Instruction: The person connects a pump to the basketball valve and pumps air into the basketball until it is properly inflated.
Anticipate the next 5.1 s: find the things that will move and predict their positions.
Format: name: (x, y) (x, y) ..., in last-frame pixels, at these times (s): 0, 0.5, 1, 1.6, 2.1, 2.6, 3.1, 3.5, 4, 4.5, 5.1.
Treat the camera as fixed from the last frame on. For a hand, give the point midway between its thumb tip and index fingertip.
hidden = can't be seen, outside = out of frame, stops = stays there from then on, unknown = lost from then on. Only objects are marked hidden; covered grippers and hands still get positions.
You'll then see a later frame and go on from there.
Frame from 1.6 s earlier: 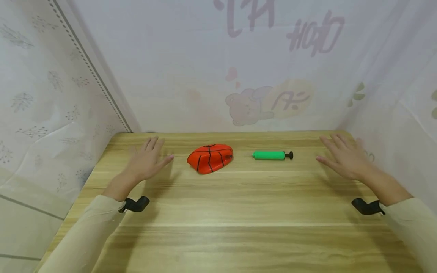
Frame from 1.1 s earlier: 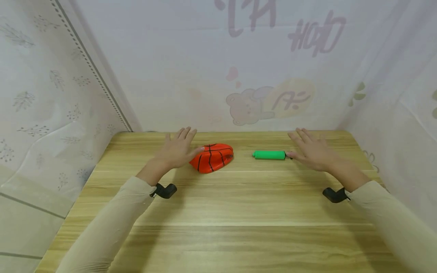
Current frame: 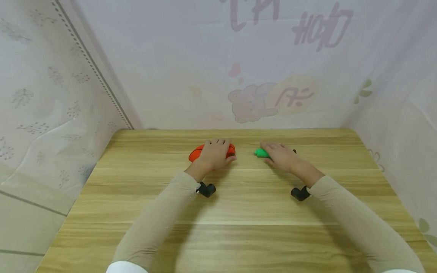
small orange basketball: (212, 155) (213, 156) (213, 157) (211, 162) (214, 163) stops
green hand pump with black plunger: (272, 153) (272, 154) (274, 154) (274, 160) (269, 163) (267, 165) (266, 167) (265, 166) stops
left hand: (228, 148) (227, 155) (224, 158) (222, 159) (225, 161) (224, 164) stops
right hand: (258, 151) (260, 153) (261, 153) (260, 158) (253, 164) (250, 165) (249, 166) (249, 166) (248, 165) (247, 167) (246, 170)

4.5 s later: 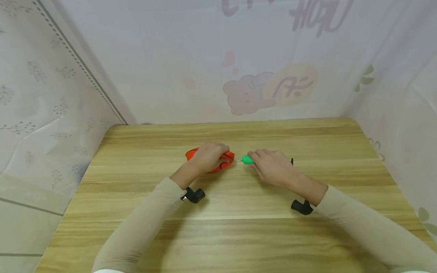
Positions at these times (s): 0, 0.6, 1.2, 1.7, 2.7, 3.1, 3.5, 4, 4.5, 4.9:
green hand pump with black plunger: (262, 161) (260, 161) (259, 159) (258, 159) (257, 157) (257, 157) (258, 157) (256, 157) (254, 158) (251, 159)
right hand: (245, 160) (244, 163) (241, 162) (240, 160) (240, 161) (239, 159) (239, 160) (239, 160) (239, 162) (235, 163)

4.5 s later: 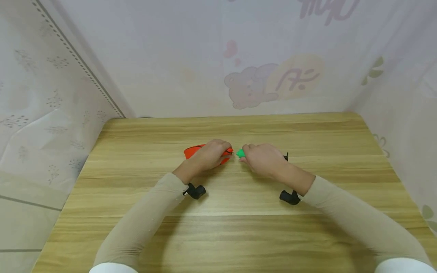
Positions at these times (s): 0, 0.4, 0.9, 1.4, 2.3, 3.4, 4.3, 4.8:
small orange basketball: (208, 154) (208, 154) (209, 153) (202, 141) stops
green hand pump with black plunger: (257, 155) (254, 156) (253, 156) (247, 152) (241, 148) stops
left hand: (226, 156) (226, 156) (226, 154) (219, 146) (220, 137) (245, 151) (242, 155) (242, 154)
right hand: (241, 159) (237, 159) (236, 158) (250, 153) (252, 167) (249, 169) (258, 178) (273, 191)

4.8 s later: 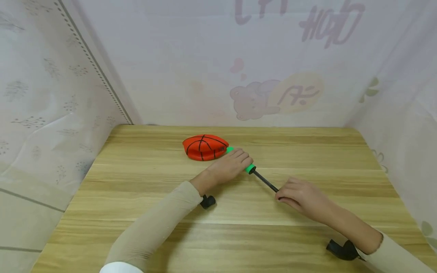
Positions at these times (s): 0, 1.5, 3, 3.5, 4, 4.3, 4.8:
right hand: (273, 201) (256, 180) (274, 183) (257, 173) (276, 182) (286, 187) (273, 183)

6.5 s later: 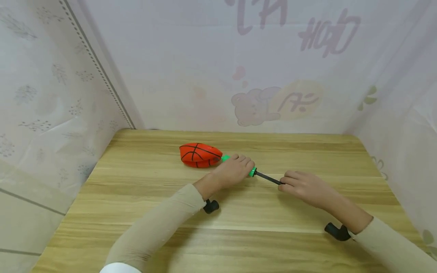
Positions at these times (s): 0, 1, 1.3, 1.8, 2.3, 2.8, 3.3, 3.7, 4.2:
right hand: (277, 189) (268, 185) (282, 189) (278, 189) (259, 182) (264, 185) (286, 194) (275, 189) (256, 179)

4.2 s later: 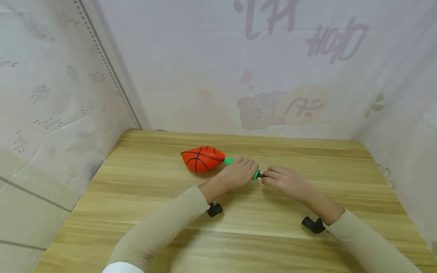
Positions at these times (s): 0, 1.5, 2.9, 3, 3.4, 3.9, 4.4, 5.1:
right hand: (260, 182) (271, 186) (282, 195) (278, 192) (259, 183) (270, 187) (286, 192) (259, 182)

